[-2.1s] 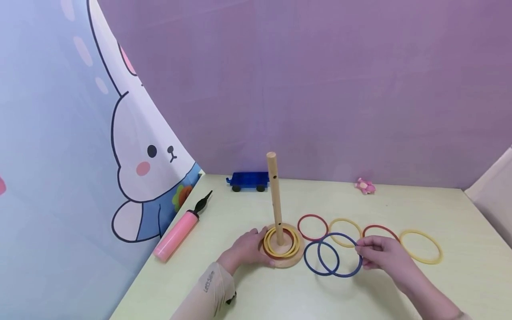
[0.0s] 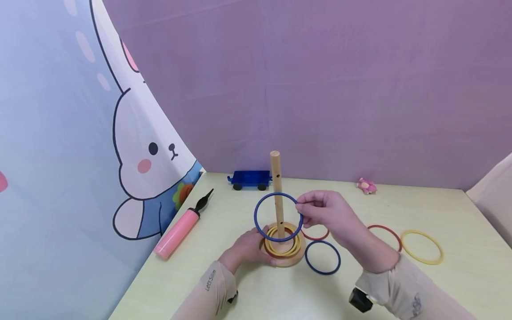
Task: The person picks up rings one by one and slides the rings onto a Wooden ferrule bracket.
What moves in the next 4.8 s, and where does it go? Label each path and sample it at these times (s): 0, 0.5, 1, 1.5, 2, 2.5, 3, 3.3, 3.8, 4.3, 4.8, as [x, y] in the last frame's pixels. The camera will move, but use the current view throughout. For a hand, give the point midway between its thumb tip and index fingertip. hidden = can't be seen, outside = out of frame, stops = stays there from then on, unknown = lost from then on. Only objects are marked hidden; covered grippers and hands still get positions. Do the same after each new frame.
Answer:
blue plastic ring: [278, 217] [275, 191] [273, 173] [278, 167] [283, 171] [287, 185] [287, 200] [287, 207] [287, 222] [283, 234] [281, 238]
right hand: [296, 207] [293, 183] [294, 166] [298, 162] [301, 166] [303, 180] [303, 196] [303, 204] [301, 218] [297, 230] [294, 233]

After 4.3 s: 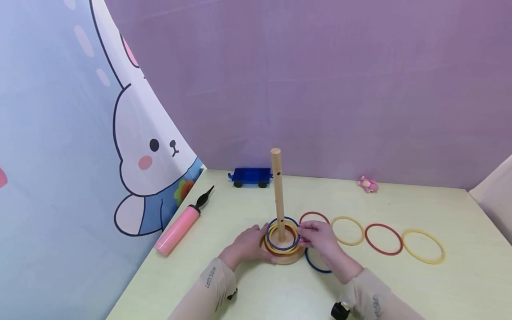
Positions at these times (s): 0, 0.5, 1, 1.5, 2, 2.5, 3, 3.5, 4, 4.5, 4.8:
blue plastic ring: [322, 256] [322, 256] [322, 256] [322, 256] [322, 255] [323, 261] [322, 260] [316, 249] [300, 242] [284, 231] [279, 220]
right hand: [297, 229] [295, 232] [307, 234] [326, 240] [336, 250] [336, 257] [333, 254] [328, 240] [312, 232] [299, 219] [294, 209]

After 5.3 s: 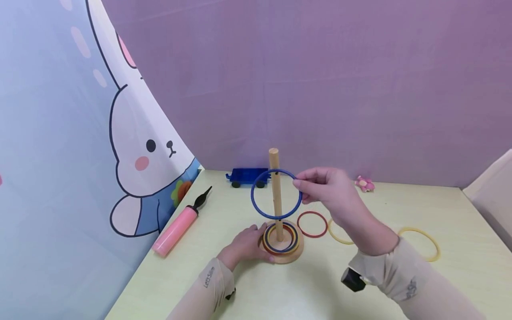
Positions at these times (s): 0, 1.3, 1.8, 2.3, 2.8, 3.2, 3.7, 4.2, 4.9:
blue plastic ring: [277, 194] [281, 173] [281, 188] [279, 206] [279, 220] [280, 232] [281, 236] stops
right hand: [293, 183] [298, 165] [297, 181] [295, 200] [293, 215] [293, 227] [294, 231] [300, 230] [345, 234]

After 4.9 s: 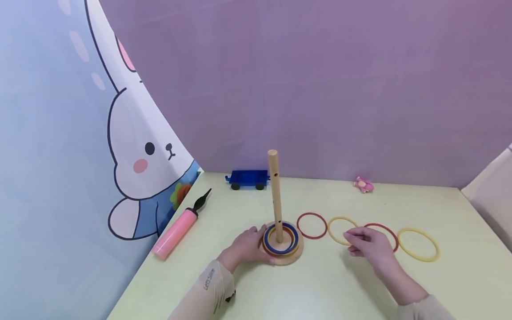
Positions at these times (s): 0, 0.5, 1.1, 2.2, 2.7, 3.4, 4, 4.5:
yellow plastic ring: [418, 244] [418, 244] [418, 244] [418, 244] [417, 252] [419, 254] [411, 251] [392, 246]
right hand: [344, 235] [395, 243] [426, 247] [431, 258] [434, 261] [439, 262] [427, 253] [407, 247]

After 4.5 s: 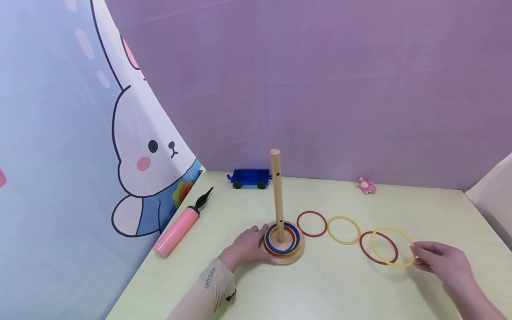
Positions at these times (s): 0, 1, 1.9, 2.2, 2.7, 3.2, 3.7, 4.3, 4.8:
yellow plastic ring: [394, 247] [339, 244] [299, 241] [289, 240] [275, 228] [271, 208] [271, 188] [277, 167] [279, 173]
right hand: [409, 249] [353, 239] [314, 231] [305, 229] [291, 217] [289, 198] [290, 179] [296, 161] [297, 167]

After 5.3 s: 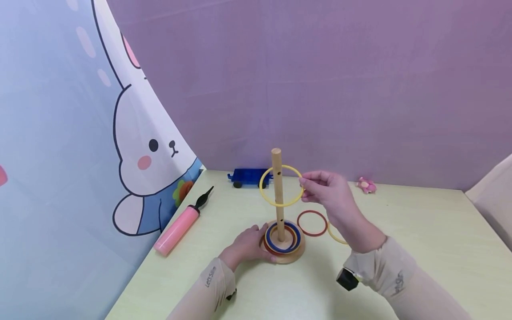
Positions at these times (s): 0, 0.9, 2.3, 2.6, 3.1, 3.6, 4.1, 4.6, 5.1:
yellow plastic ring: [282, 186] [284, 217] [281, 237] stops
right hand: [299, 180] [298, 214] [298, 229] [306, 227] [326, 225] [351, 226] [372, 231] [391, 240] [395, 248]

